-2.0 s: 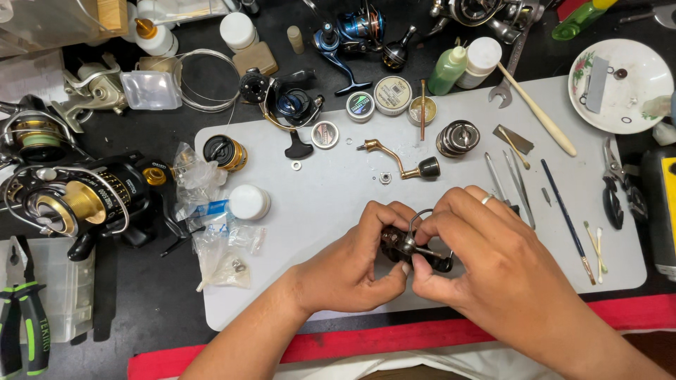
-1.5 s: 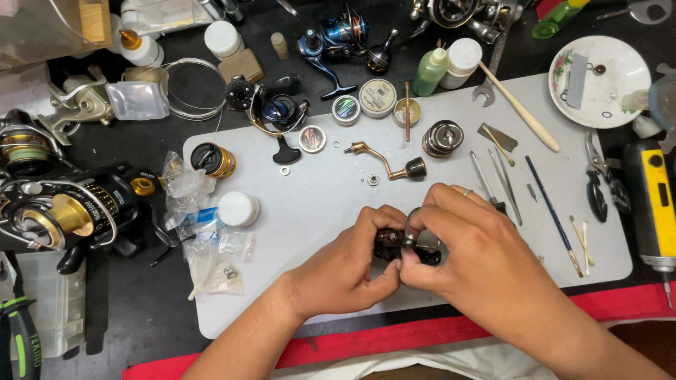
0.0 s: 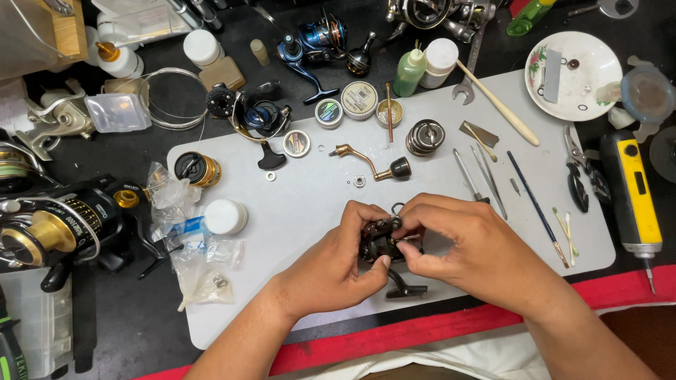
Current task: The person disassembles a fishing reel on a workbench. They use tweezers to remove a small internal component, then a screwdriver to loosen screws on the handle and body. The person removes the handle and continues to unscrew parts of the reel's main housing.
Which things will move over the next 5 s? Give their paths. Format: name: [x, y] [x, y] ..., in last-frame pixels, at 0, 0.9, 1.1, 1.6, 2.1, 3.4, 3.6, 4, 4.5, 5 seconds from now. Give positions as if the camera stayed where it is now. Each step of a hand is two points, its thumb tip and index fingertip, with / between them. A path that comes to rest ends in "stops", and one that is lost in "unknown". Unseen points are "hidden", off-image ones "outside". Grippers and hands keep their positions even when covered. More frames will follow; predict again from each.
black fishing reel body: [382, 251] [294, 186] [298, 185] [349, 198] [347, 225] [292, 196] [296, 189] [285, 200] [349, 233] [348, 232]
black reel rotor with wire bail: [380, 239] [267, 174] [272, 172] [330, 198] [349, 227] [289, 208] [294, 199] [283, 210] [352, 246] [359, 247]
L-shaped steel socket wrench: hidden hidden hidden hidden hidden outside outside outside [413, 269] [402, 274]
left hand: [385, 260]/[383, 221] [280, 193]/[260, 162] [287, 189]/[275, 158] [345, 222]/[346, 173] [365, 243]/[372, 212] [317, 198]/[302, 177] [319, 191]/[305, 168] [312, 204]/[294, 182] [386, 248]/[380, 228] [384, 237]/[376, 219]
right hand: [404, 249]/[406, 240] [398, 207]/[396, 200] [386, 200]/[390, 203] [414, 203]/[406, 159] [398, 171]/[392, 159] outside outside [213, 12]/[223, 18] [418, 285]/[410, 260] [397, 288]/[398, 259]

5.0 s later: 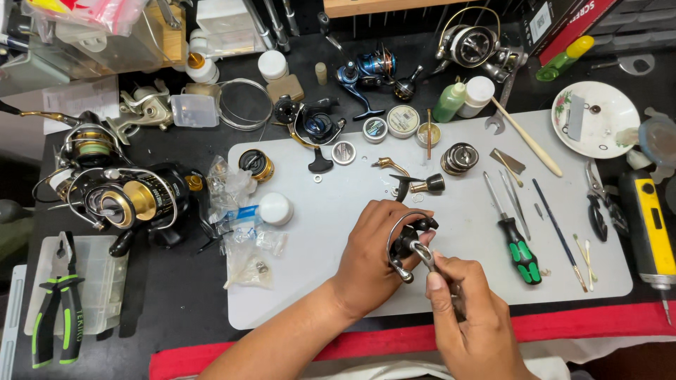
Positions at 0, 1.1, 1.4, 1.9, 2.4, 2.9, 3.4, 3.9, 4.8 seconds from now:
black fishing reel body: [399, 227] [400, 228] [396, 227] [391, 219] [387, 219] [398, 255] [399, 232] [401, 268] [410, 273]
black reel rotor with wire bail: [408, 241] [407, 242] [404, 241] [406, 239] [400, 235] [401, 263] [402, 244] [408, 273] [414, 281]
L-shaped steel socket wrench: [439, 274] [426, 274] [432, 273] [430, 281] [426, 277] [430, 267] [433, 293] [426, 270] [431, 271]
left hand: [431, 234]/[426, 217] [421, 228]/[423, 219] [417, 231]/[421, 221] [405, 231]/[418, 214] [406, 227]/[414, 208] [424, 282]/[421, 270] [416, 251]/[423, 232] [430, 298]/[426, 285] [433, 311]/[435, 297]
right hand: [434, 286]/[436, 261] [427, 283]/[428, 267] [431, 278]/[429, 259] [431, 275]/[429, 256] [431, 275]/[428, 257] [458, 264]/[428, 251] [426, 279]/[427, 261] [459, 262]/[423, 258] [465, 253]/[418, 260]

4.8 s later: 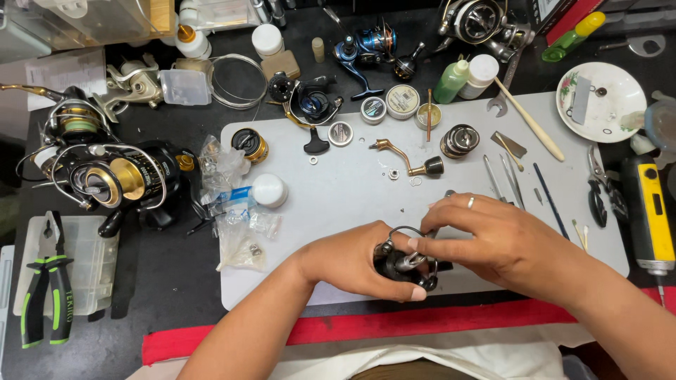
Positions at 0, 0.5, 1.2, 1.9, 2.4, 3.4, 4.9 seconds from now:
black fishing reel body: [399, 255] [390, 211] [395, 254] [392, 242] [396, 218] [398, 206] [387, 204]
black reel rotor with wire bail: [404, 264] [398, 223] [400, 259] [396, 247] [403, 232] [399, 219] [394, 216]
L-shaped steel socket wrench: [420, 253] [420, 279] [422, 256] [427, 248] [445, 278] [494, 181] [501, 195]
left hand: [422, 294]/[424, 279] [408, 227]/[412, 208] [424, 283]/[425, 270] [419, 261]/[418, 245] [412, 244]/[414, 226] [426, 217]/[419, 203] [398, 222]/[410, 198]
right hand: [456, 235]/[407, 241] [411, 260]/[423, 252] [455, 256]/[422, 251] [457, 245]/[435, 234] [423, 259]/[428, 247] [491, 179]/[494, 171] [392, 227]/[397, 211]

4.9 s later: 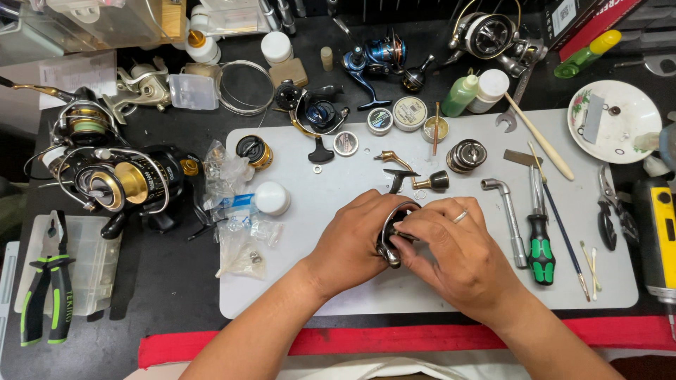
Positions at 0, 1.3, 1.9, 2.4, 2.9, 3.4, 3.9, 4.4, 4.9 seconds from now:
black fishing reel body: [391, 217] [353, 187] [374, 210] [388, 206] [351, 192] [295, 177] [315, 184] [424, 247] [430, 235]
black reel rotor with wire bail: [397, 230] [355, 198] [389, 226] [404, 222] [460, 182] [382, 176] [365, 170] stops
small dark rotor nut: hidden [450, 219] hidden hidden [422, 211] stops
left hand: [401, 236]/[415, 213] [386, 197]/[370, 175] [397, 227]/[396, 186] [400, 232]/[396, 178] [368, 195]/[349, 170] [319, 165]/[294, 166] [344, 191]/[323, 163] [434, 268]/[452, 233] [434, 250]/[450, 213]
right hand: [395, 242]/[401, 227] [454, 222]/[451, 215] [416, 253]/[433, 191] [386, 246]/[417, 191] [451, 206]/[487, 147] [374, 206]/[387, 141] [371, 210]/[370, 139] [485, 237]/[452, 215] [487, 223]/[463, 222]

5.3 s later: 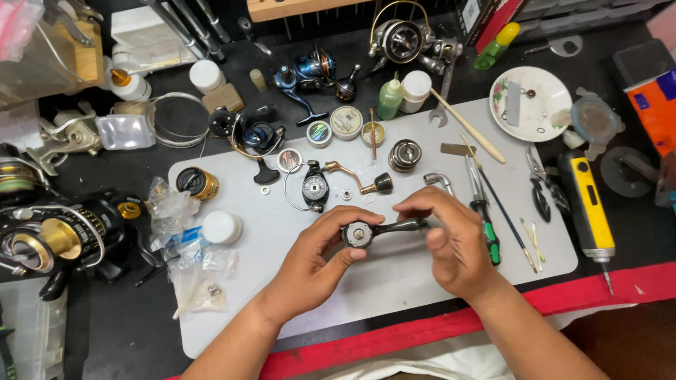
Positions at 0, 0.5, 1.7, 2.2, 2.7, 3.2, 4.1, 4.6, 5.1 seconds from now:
black fishing reel body: [362, 233] [398, 250] [332, 271] [325, 280] [327, 280] [331, 255] stops
green and black screwdriver: [484, 216] [484, 227] [451, 287] [423, 293] [426, 287] [417, 259] [412, 252] [420, 253] [413, 255]
left hand: [366, 248]/[378, 219] [399, 263]/[411, 242] [341, 282]/[344, 257] [342, 289]/[341, 272] [344, 288]/[343, 265] [347, 265]/[341, 245] stops
right hand: [440, 224]/[405, 213] [485, 219]/[486, 211] [460, 307]/[450, 280] [414, 320]/[403, 289] [410, 300]/[407, 285] [409, 272]/[432, 290] [424, 262]/[424, 248] [431, 267]/[416, 240] [423, 254]/[430, 254]

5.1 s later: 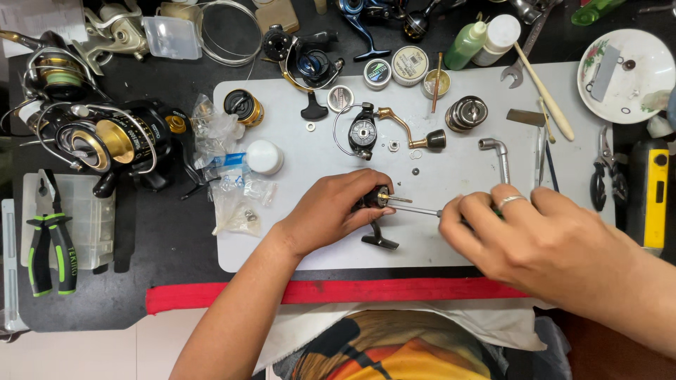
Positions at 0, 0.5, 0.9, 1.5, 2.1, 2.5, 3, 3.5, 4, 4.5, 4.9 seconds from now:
black fishing reel body: [375, 198] [375, 198] [374, 198] [374, 197] [374, 197] [375, 196] [377, 195] [375, 192] [358, 188] [344, 193] [351, 195]
green and black screwdriver: [452, 215] [454, 215] [454, 214] [452, 215] [456, 207] [475, 206] [435, 192] [453, 182] [454, 173] [396, 178] [432, 180]
left hand: [390, 213]/[389, 191] [389, 212]/[388, 192] [390, 212]/[390, 190] [388, 211]/[390, 189] [388, 211]/[390, 188] [390, 209]/[390, 188] [389, 208]/[391, 183] [388, 206]/[390, 179] [380, 199]/[376, 182] [368, 199]/[361, 191] [375, 201]/[371, 194]
right hand: [475, 217]/[482, 218] [532, 227]/[478, 223] [519, 214]/[474, 212] [495, 217]/[480, 213] [475, 217]/[473, 194] [505, 216]/[497, 207] [395, 204]/[398, 197] [411, 196]/[414, 190] [415, 184]/[416, 173] [384, 179]/[382, 174] [420, 199]/[427, 176]

